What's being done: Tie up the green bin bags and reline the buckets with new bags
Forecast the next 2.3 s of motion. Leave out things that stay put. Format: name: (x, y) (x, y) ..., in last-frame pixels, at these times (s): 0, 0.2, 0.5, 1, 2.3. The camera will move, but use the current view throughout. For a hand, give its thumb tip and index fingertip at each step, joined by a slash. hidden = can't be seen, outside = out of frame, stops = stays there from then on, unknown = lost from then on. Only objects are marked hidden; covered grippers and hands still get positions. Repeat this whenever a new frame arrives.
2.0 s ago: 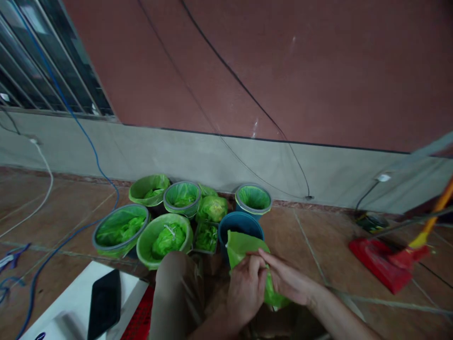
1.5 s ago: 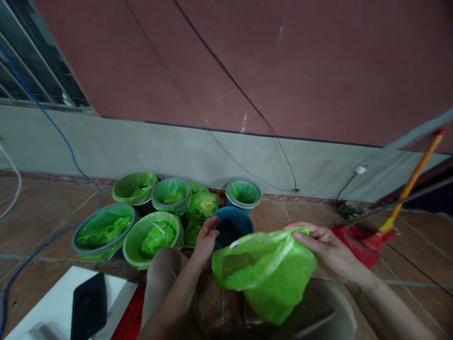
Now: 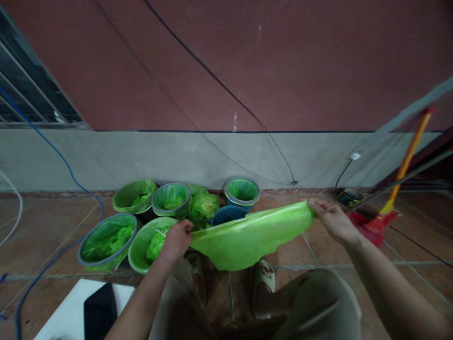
green plastic bin bag: (249, 238) (251, 233) (257, 228) (286, 219) (271, 216)
left hand: (196, 235)/(196, 229) (196, 224)/(197, 219) (196, 215)/(198, 214) (220, 237)/(218, 231) (192, 203)/(192, 200)
right hand: (306, 202)/(302, 206) (314, 193)/(310, 199) (324, 195)/(323, 202) (332, 180)/(322, 187) (359, 180)/(354, 183)

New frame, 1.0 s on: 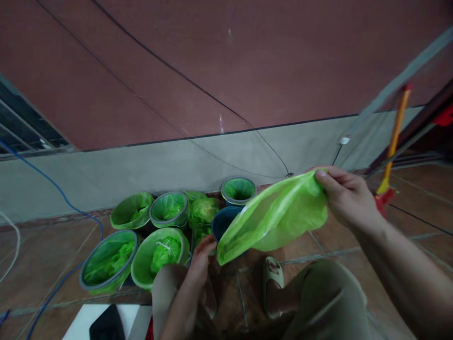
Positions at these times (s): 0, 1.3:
green plastic bin bag: (276, 215) (261, 215)
left hand: (217, 242)/(216, 236) (182, 213)/(181, 209)
right hand: (312, 172)/(306, 179) (340, 167)/(337, 171)

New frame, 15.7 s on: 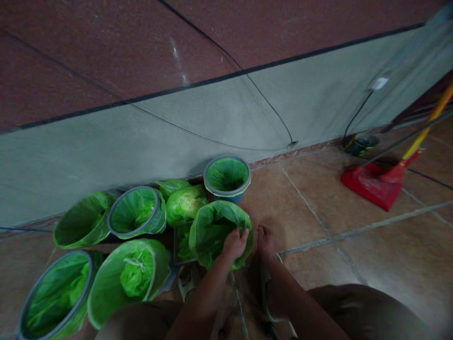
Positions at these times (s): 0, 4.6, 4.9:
green plastic bin bag: (219, 233) (230, 239) (232, 240)
left hand: (246, 231)/(246, 233) (214, 207)/(207, 198) (213, 205)/(212, 204)

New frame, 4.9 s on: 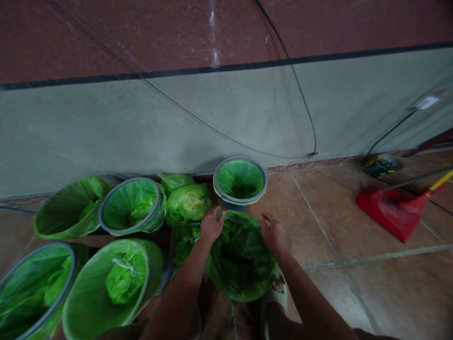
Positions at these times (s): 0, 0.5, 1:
left hand: (222, 212)/(220, 210) (216, 219)/(215, 215) (219, 232)/(220, 220)
right hand: (259, 218)/(259, 216) (244, 217)/(241, 214) (246, 218)/(246, 210)

